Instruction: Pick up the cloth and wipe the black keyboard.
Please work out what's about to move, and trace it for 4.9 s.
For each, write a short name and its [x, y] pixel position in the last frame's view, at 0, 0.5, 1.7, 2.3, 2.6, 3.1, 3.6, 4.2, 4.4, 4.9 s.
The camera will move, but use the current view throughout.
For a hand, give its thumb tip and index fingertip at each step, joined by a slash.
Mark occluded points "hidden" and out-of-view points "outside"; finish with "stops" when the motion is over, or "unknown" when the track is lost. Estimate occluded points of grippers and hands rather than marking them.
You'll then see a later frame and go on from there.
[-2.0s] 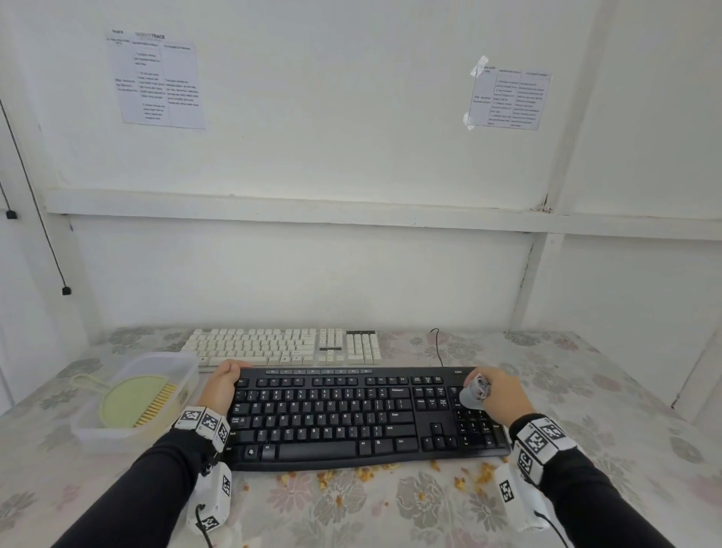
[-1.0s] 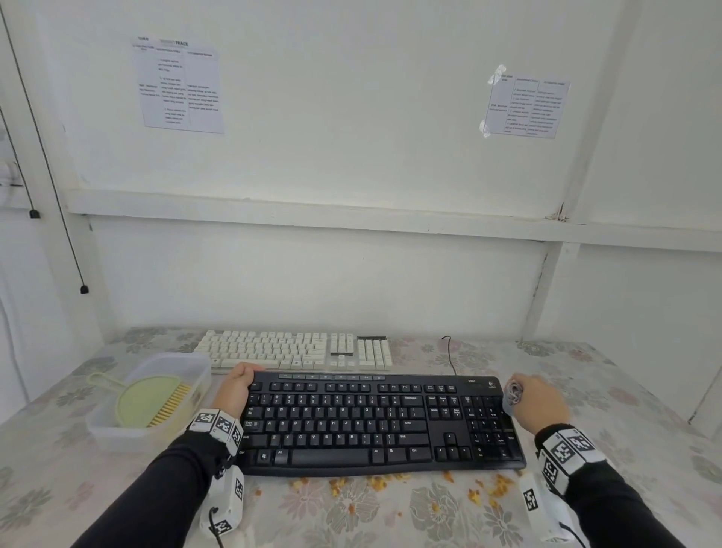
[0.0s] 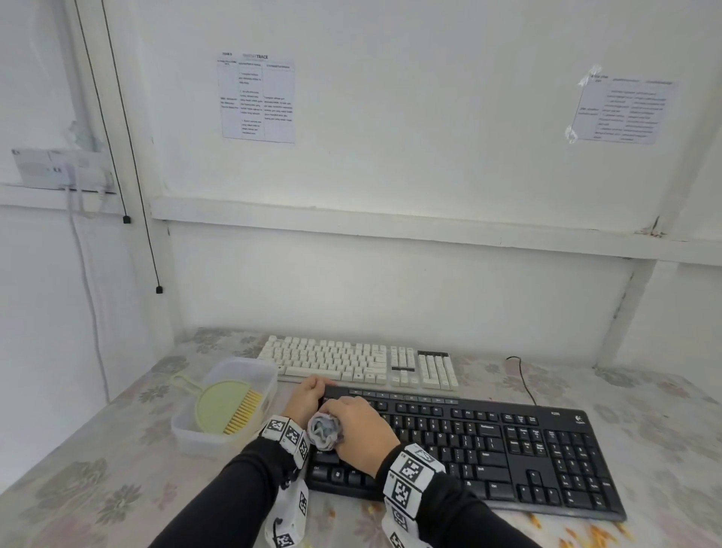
grey cloth: [324, 431] [366, 428] [414, 429] [382, 433] [427, 436] [406, 433] [472, 437] [467, 440] [487, 443] [590, 456]
right hand: [335, 436]/[322, 411] [372, 436]/[363, 420] [414, 434]/[419, 432] [389, 444]/[379, 418] [432, 445]/[427, 436] [417, 445]/[397, 421] [484, 438]/[468, 433] [479, 444]/[458, 432] [502, 445]/[481, 435] [612, 458]/[586, 456]

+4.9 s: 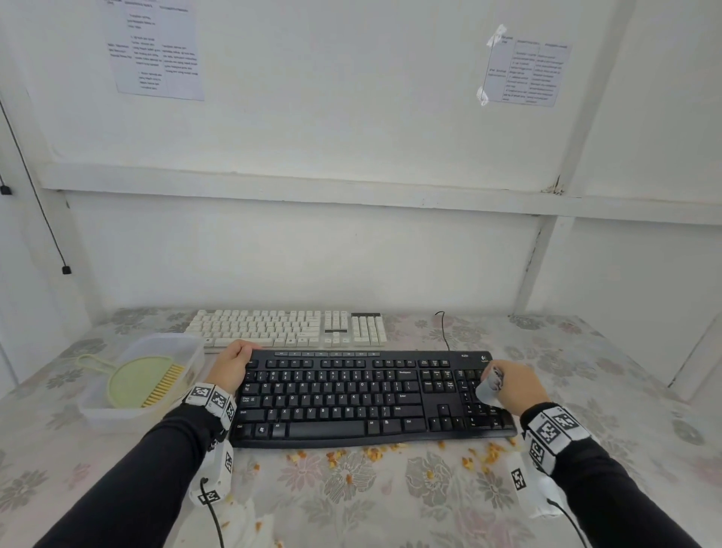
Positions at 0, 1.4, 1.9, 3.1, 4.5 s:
grey cloth: [490, 386] [258, 396] [296, 396] [384, 394] [490, 390]
right hand: [506, 386]/[486, 387] [266, 402]/[254, 383] [300, 394]/[294, 383] [389, 397]/[378, 387] [503, 390]/[486, 386]

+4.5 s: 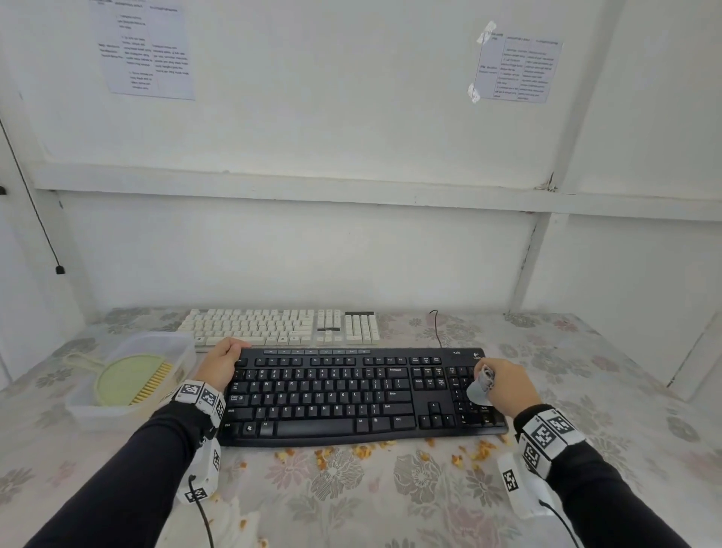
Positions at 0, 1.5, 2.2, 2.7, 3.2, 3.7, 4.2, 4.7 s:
grey cloth: [481, 386] [267, 397] [306, 405] [277, 410] [375, 404] [342, 407] [446, 401] [454, 396]
right hand: [494, 386]/[476, 383] [274, 406]/[257, 383] [309, 405]/[304, 406] [279, 413]/[269, 402] [375, 405]/[375, 407] [353, 417]/[327, 392] [451, 398]/[447, 405] [458, 398]/[446, 399]

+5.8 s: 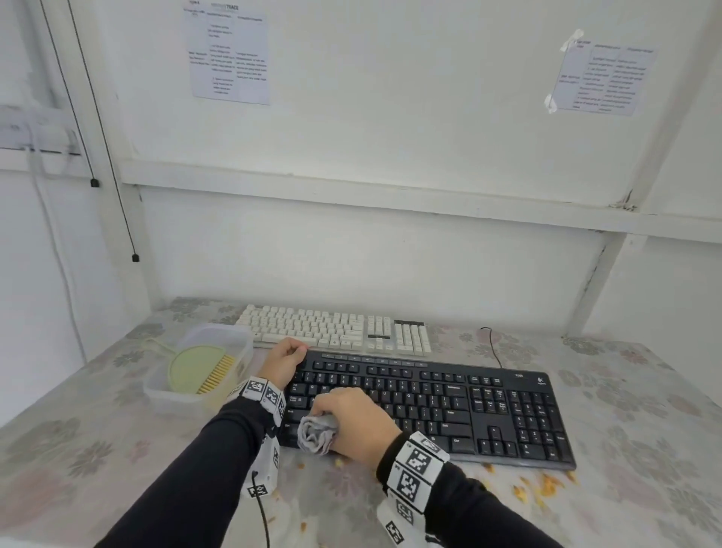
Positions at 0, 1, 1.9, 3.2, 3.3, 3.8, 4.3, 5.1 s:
grey cloth: [317, 434] [311, 437] [465, 451] [536, 444] [537, 447] [571, 439] [586, 417] [580, 424]
right hand: [321, 431]/[313, 421] [315, 448]/[315, 424] [471, 450]/[468, 443] [543, 442]/[522, 439] [543, 448]/[522, 449] [578, 442]/[563, 439] [595, 412]/[572, 383] [575, 435]/[579, 415]

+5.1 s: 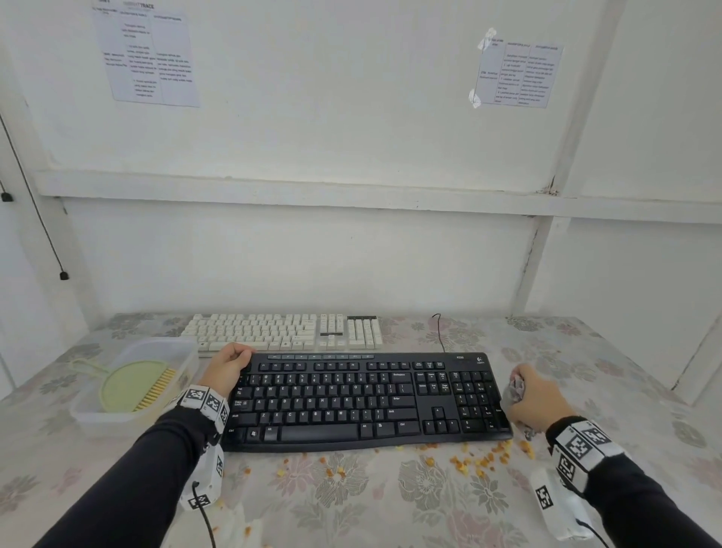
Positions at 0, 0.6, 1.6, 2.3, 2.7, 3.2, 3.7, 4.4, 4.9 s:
grey cloth: [514, 395] [476, 395] [481, 371] [486, 382] [502, 410] [408, 385] [373, 374] [317, 377] [282, 437]
right hand: [511, 406]/[513, 387] [480, 390]/[476, 383] [478, 368]/[477, 357] [482, 370]/[487, 365] [501, 399]/[499, 395] [408, 381]/[405, 370] [372, 370]/[371, 361] [315, 379]/[312, 362] [276, 426]/[280, 409]

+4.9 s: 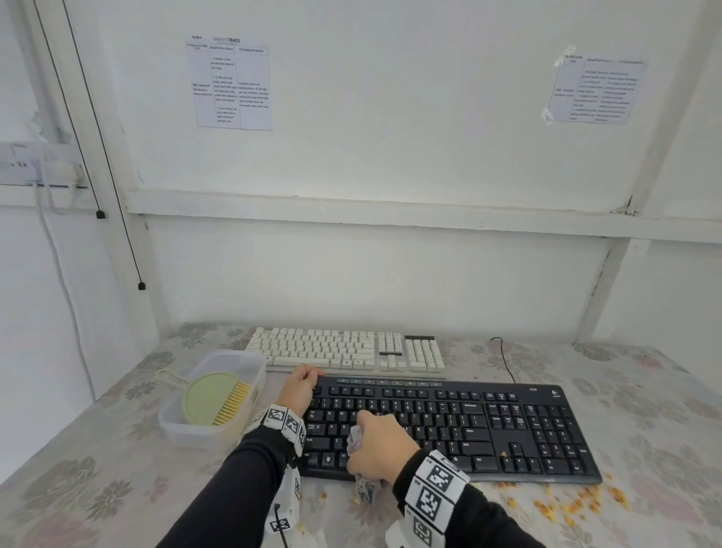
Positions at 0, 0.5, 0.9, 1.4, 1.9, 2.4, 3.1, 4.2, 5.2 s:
grey cloth: [360, 463] [332, 443] [315, 382] [314, 431] [315, 457] [330, 451] [450, 467] [518, 434] [525, 453]
black keyboard: [443, 429] [446, 430] [447, 432] [448, 432] [446, 431] [445, 431] [439, 433] [424, 431] [428, 429]
left hand: [313, 374]/[325, 378] [311, 376]/[324, 380] [318, 379]/[320, 377] [306, 379]/[321, 382] [309, 378]/[324, 379] [311, 378]/[325, 379] [310, 379]/[325, 380] [310, 402]/[314, 385] [314, 386]/[318, 372]
right hand: [353, 452]/[357, 434] [329, 434]/[330, 429] [320, 390]/[321, 364] [321, 421]/[302, 422] [328, 441]/[314, 436] [340, 453]/[327, 435] [455, 481]/[451, 462] [525, 436]/[517, 422] [529, 444]/[521, 446]

